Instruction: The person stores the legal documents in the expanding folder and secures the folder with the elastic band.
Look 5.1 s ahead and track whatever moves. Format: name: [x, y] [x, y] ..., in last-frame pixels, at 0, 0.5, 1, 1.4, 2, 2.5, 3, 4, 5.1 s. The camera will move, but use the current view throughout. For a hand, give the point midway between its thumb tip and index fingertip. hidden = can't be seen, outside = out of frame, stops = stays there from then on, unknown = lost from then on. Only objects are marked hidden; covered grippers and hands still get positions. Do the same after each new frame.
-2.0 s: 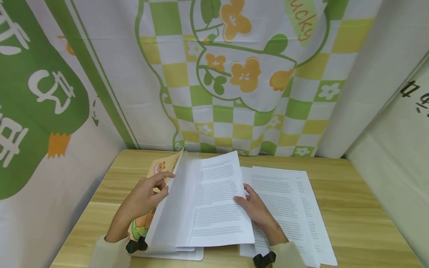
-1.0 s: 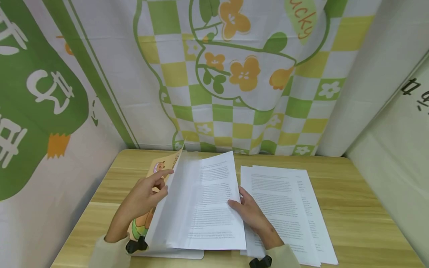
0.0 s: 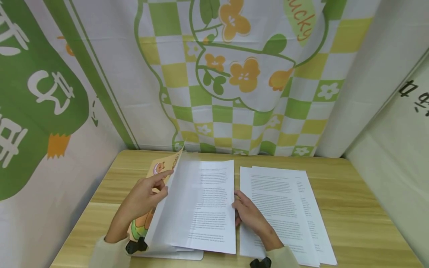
white printed document: [205, 205] [202, 204] [196, 203] [193, 202] [188, 203] [186, 202] [184, 202] stops
right hand: [234, 195] [230, 197] [224, 197] [219, 195] [212, 194] [207, 194] [207, 195] [202, 197] [201, 198]

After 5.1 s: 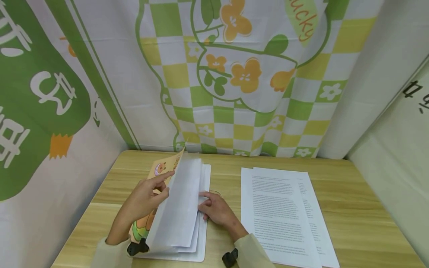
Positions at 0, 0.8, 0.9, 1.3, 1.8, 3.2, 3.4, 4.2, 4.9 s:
right hand: [202, 199] [219, 199] [222, 199] [234, 198] [259, 197] [296, 213] [295, 214] [299, 214] [295, 211]

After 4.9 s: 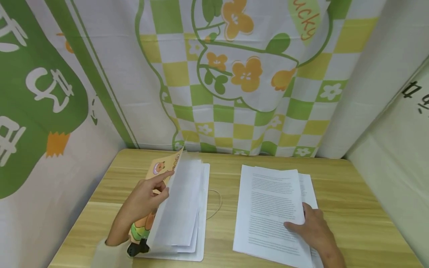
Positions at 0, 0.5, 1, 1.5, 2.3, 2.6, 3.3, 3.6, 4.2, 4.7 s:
white printed document: [271, 214] [270, 214] [274, 216] [271, 213] [281, 209] [280, 208] [264, 207] [256, 207] [242, 205] [233, 205]
right hand: [295, 211] [293, 213] [298, 211] [295, 213] [307, 207] [306, 206] [289, 202] [280, 200] [266, 197] [257, 194]

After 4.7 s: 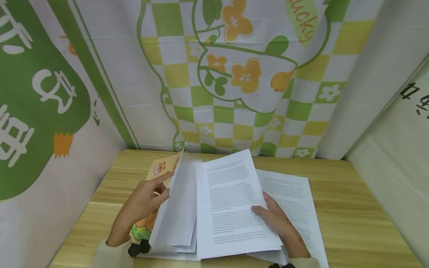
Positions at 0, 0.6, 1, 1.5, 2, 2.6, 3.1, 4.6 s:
white printed document: [233, 205] [228, 200] [229, 198] [224, 198] [220, 194] [216, 197] [209, 199] [196, 200]
right hand: [256, 195] [253, 191] [253, 189] [247, 187] [245, 184] [241, 186] [235, 190] [223, 191]

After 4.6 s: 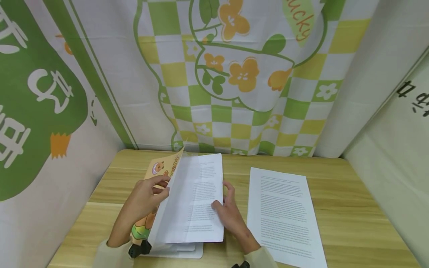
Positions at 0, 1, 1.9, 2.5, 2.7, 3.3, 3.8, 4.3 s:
white printed document: [194, 199] [191, 199] [187, 198] [185, 199] [184, 200] stops
right hand: [221, 190] [218, 192] [210, 193] [207, 196] [205, 197] [202, 197] [201, 198] [198, 198]

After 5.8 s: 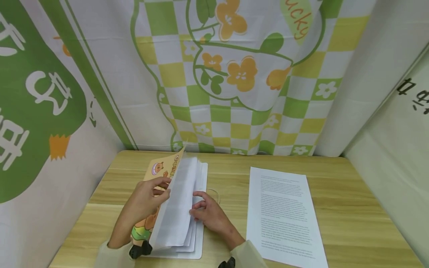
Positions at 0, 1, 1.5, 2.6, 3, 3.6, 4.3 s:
right hand: [194, 201] [216, 200] [263, 207] [302, 218] [302, 215] [301, 212] [302, 209]

